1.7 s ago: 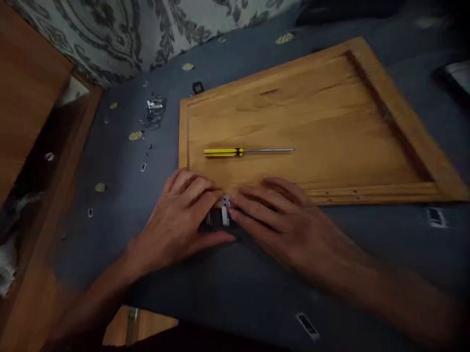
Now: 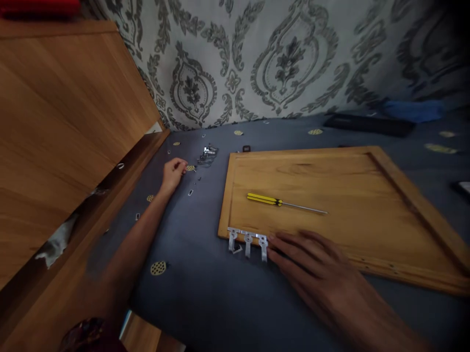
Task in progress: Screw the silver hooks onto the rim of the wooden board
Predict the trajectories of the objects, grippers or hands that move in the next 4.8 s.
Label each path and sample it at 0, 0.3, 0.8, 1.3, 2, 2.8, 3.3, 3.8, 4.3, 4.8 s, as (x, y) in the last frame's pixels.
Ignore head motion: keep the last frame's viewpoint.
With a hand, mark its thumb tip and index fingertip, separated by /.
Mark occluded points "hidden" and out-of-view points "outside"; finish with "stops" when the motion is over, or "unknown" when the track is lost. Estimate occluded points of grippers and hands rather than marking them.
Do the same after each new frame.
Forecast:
left hand: (186, 157)/(186, 158) (194, 165)/(192, 162) (199, 172)/(197, 168) (199, 172)/(197, 168) (202, 179)/(195, 180) (200, 176)/(198, 176) (200, 175)/(197, 175) (200, 179)/(197, 180) stops

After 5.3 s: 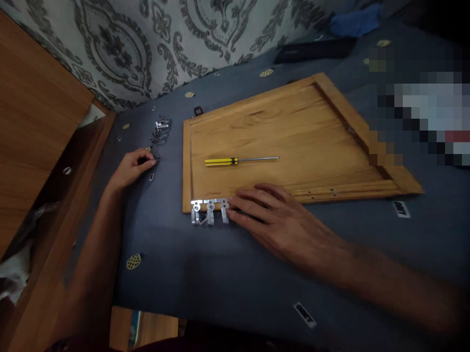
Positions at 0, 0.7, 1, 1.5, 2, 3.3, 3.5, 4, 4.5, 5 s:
left hand: (156, 162)/(154, 163) (157, 163)/(156, 165) (150, 160)/(154, 163) (152, 167)/(151, 168) (152, 165)/(149, 167) (222, 197)/(217, 201) (222, 197)/(217, 201) (225, 197)/(218, 201) (226, 196)/(220, 203) (204, 182)/(204, 185)

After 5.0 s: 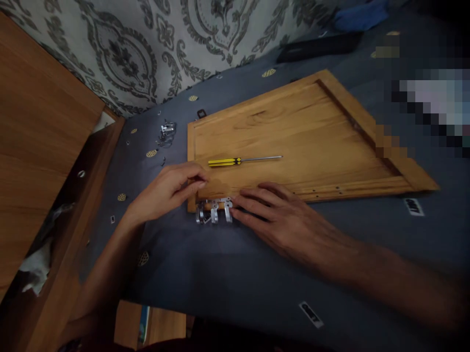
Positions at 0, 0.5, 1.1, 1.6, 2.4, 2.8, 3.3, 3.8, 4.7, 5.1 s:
small dark screw: hidden hidden (163, 163) (193, 177) (229, 199) stops
left hand: (208, 182)/(208, 186) (156, 162)/(161, 158) (161, 167)/(164, 167) (189, 177)/(191, 180) (226, 201)/(221, 208) (228, 200)/(224, 207) (230, 200)/(222, 204) (234, 220)/(227, 200) (237, 226)/(227, 205) (237, 227)/(226, 205)

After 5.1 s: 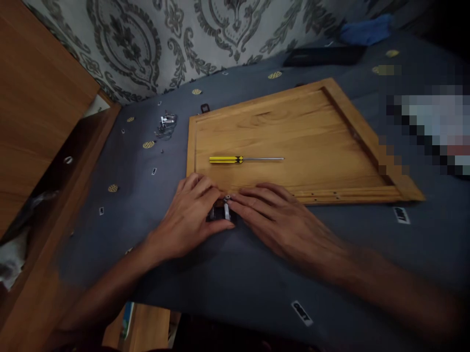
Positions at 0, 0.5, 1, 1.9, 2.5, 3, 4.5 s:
yellow and black screwdriver: (239, 159) (239, 159) (239, 159) (239, 159) (239, 159) (236, 160) (255, 169)
right hand: (244, 216)/(227, 204) (243, 212)/(219, 205) (244, 210)/(221, 204) (248, 208)/(226, 199) (257, 201)/(235, 187) (240, 163)/(230, 153) (236, 179)/(238, 175)

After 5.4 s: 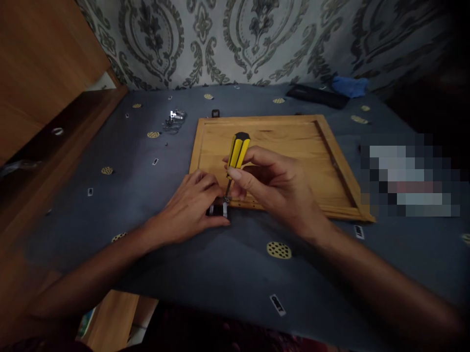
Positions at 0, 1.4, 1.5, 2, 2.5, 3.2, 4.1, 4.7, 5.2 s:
yellow and black screwdriver: (234, 167) (249, 167) (249, 167) (248, 173) (242, 172) (254, 171) (244, 173) (254, 173) (250, 174)
right hand: (223, 174)/(232, 175) (238, 170)/(247, 176) (238, 170)/(245, 176) (229, 181)/(246, 181) (228, 182)/(241, 185) (233, 177)/(254, 177) (232, 175)/(230, 167) (236, 169)/(250, 176) (230, 182)/(244, 183)

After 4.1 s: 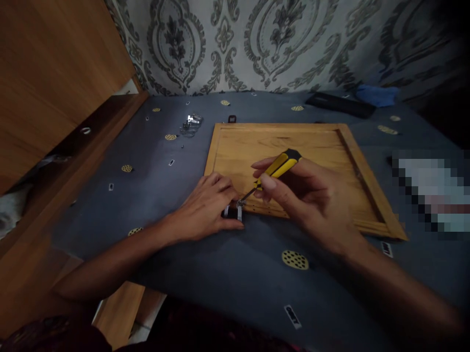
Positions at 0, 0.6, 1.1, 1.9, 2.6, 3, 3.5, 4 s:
yellow and black screwdriver: (267, 177) (279, 177) (273, 179) (276, 176) (268, 179) (278, 176) (277, 177) (283, 173)
right hand: (255, 178)/(251, 172) (261, 173)/(273, 181) (252, 185)/(264, 187) (256, 180)/(272, 188) (252, 183)/(253, 178) (260, 175)/(266, 174) (256, 178)/(263, 175) (260, 173)/(268, 173)

